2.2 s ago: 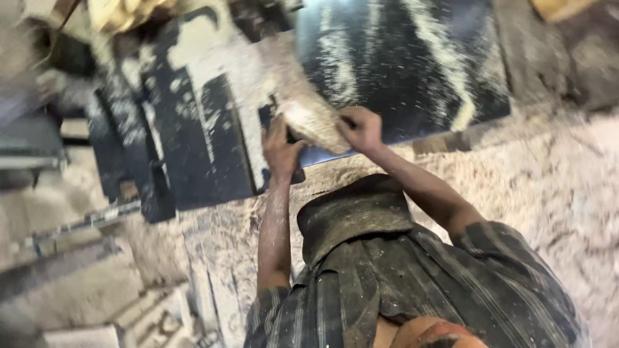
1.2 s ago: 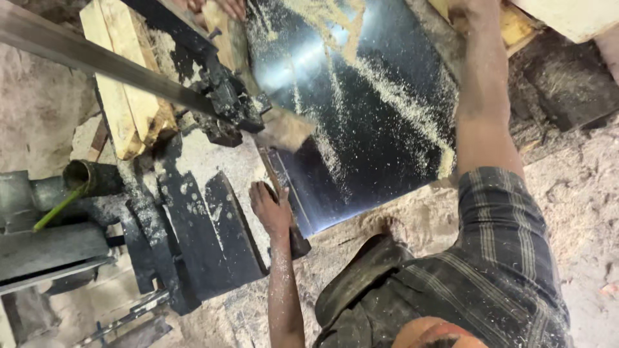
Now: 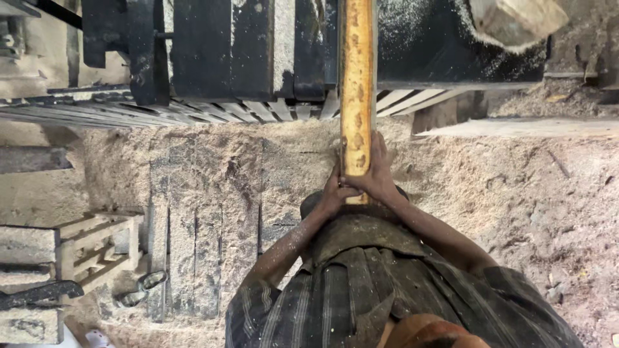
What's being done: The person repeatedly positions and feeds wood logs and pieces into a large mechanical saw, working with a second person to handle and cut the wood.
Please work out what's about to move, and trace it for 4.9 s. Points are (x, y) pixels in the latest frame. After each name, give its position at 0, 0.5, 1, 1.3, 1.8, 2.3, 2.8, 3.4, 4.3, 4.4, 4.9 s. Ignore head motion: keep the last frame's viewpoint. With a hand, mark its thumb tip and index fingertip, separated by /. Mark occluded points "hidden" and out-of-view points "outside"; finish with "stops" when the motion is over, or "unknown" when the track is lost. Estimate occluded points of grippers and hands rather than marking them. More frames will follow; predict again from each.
curved pale wood piece: (513, 15) (513, 15) (513, 15) (513, 15) (513, 15) (513, 15) (513, 15) (513, 15) (432, 50) (404, 65) (345, 89)
yellow sawn timber: (357, 92) (358, 71) (360, 55) (364, 34) outside outside outside outside hidden hidden hidden
left hand: (359, 192)/(345, 151) (356, 179)/(341, 134) (366, 159)/(339, 120) (366, 135)/(343, 102) (363, 79)/(345, 51) (363, 36)/(344, 8) (356, 72)/(345, 44) (357, 20)/outside (398, 115)/(380, 90) (403, 124)/(381, 104) (352, 159)/(342, 150)
right hand: (342, 182)/(379, 132) (341, 168)/(375, 119) (346, 146)/(378, 109) (357, 111)/(380, 83) (360, 65)/(380, 35) (357, 21)/outside (372, 47)/(385, 27) outside (431, 41)/(456, 9) (396, 73)/(429, 30) (326, 117)/(351, 79)

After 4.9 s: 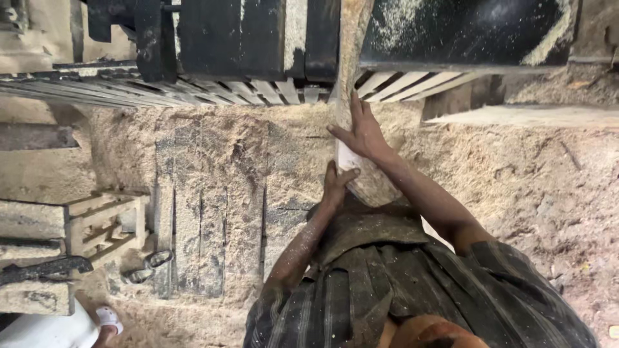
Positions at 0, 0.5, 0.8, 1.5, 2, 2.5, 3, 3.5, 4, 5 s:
curved pale wood piece: (350, 97) (343, 31) outside outside outside outside outside hidden hidden hidden
yellow sawn timber: hidden outside outside outside outside outside outside (374, 54) (340, 18) outside
left hand: (357, 173)/(347, 161) (345, 133)/(338, 121) (339, 123)/(322, 83) (333, 81)/(325, 50) (333, 68)/(326, 49) outside (344, 32)/outside (363, 164)/(358, 138) (338, 151)/(318, 117) (339, 63)/(328, 35)
right hand: (331, 131)/(358, 91) (323, 87)/(348, 50) (320, 59)/(346, 20) (357, 73)/(367, 45) (356, 61)/(370, 43) outside outside (346, 133)/(385, 86) (317, 102)/(355, 53) (323, 14)/outside

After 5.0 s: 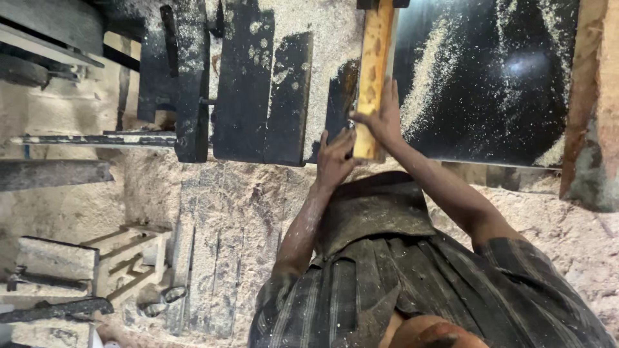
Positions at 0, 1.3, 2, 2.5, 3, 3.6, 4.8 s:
yellow sawn timber: (375, 77) (359, 38) stops
long thin reddish log: (595, 102) (595, 102) (440, 159) (369, 229) (359, 223) (357, 224) (396, 93)
left hand: (367, 162)/(356, 134) (349, 89)/(338, 69) (419, 218)/(407, 195) (368, 344)/(358, 315) (357, 325)/(345, 303) (358, 315)/(350, 292) (381, 184)/(360, 136)
right hand: (352, 117)/(393, 78) (434, 50)/(466, 17) (417, 144)/(459, 123) (354, 286)/(386, 248) (341, 267)/(377, 227) (343, 259)/(375, 219) (391, 190)/(394, 142)

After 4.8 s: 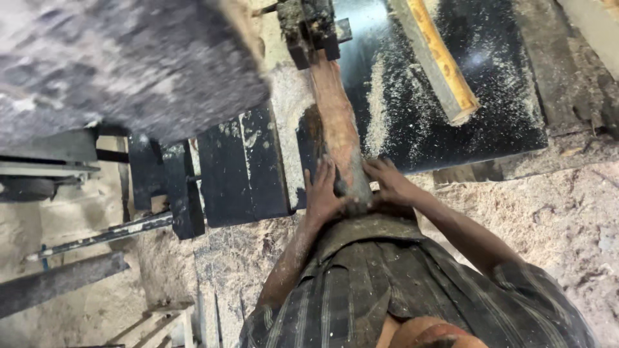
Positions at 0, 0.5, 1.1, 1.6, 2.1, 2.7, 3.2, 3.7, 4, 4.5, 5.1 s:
yellow sawn timber: (437, 58) (423, 54) (350, 166) (306, 153) (304, 131) (316, 113) (317, 83) (302, 74) (302, 74) hidden hidden
long thin reddish log: (336, 116) (414, 109) (414, 109) (414, 109) (414, 109) (414, 109) (414, 109) (409, 61) (402, 125) (347, 287) (332, 303)
left hand: (358, 200)/(329, 160) (340, 135)/(309, 115) (383, 260)/(372, 226) (339, 234)/(326, 212) (334, 213)/(317, 189) (333, 201)/(331, 187) (329, 134)/(326, 123) (332, 169)/(319, 147) (366, 229)/(347, 205) (343, 334)/(344, 311) outside/(350, 331)
right hand: (368, 204)/(360, 159) (409, 81)/(440, 43) (356, 235)/(380, 195) (302, 191)/(328, 145) (301, 164)/(325, 128) (335, 181)/(343, 162) (327, 110)/(338, 93) (390, 102)/(418, 68) (390, 130)/(422, 94) (322, 304)/(356, 263) (331, 323)/(362, 277)

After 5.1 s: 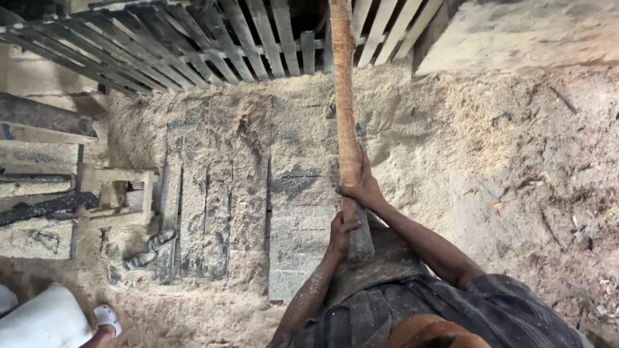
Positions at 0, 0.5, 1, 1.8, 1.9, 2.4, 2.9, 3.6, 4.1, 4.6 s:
long thin reddish log: (346, 116) (350, 94) (326, 14) outside outside outside outside hidden hidden hidden
left hand: (358, 224)/(355, 211) (364, 216)/(355, 202) (347, 186)/(345, 169) (349, 114)/(310, 87) (347, 100)/(310, 76) (341, 39)/(304, 9) (329, 3)/outside (366, 9)/outside (368, 3)/outside (394, 0)/outside
right hand: (339, 191)/(366, 151) (339, 177)/(361, 138) (324, 144)/(347, 106) (334, 97)/(334, 57) (341, 99)/(337, 61) (339, 56)/(334, 13) (335, 18)/outside outside (235, 77)/(223, 44) (265, 108)/(258, 92)

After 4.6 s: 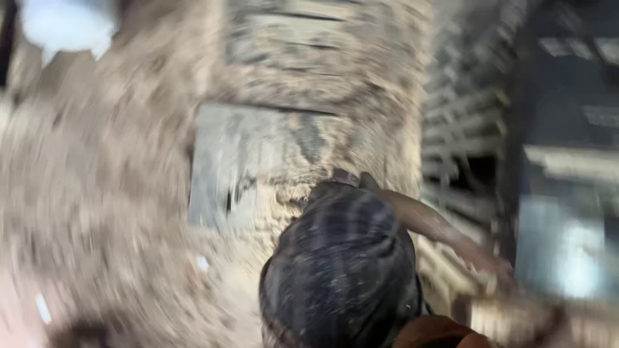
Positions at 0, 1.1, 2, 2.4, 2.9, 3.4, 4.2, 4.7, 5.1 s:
thick mottled brown log: (537, 324) (515, 273) (615, 275) (616, 267) (615, 260) outside (566, 312) (461, 279) (443, 247)
left hand: (498, 262)/(520, 221) (438, 252)/(455, 237) (542, 252)/(544, 250) (551, 235)/(575, 226) (551, 228)/(570, 220) (541, 233)/(562, 226) (442, 256)/(472, 238) (406, 258)/(407, 244) (369, 234)/(377, 222)
right hand: (446, 101)/(465, 96) (445, 263)/(482, 290) (572, 274)/(611, 297) outside outside outside (616, 325)/outside (461, 265)/(499, 302) (421, 239)/(448, 268)

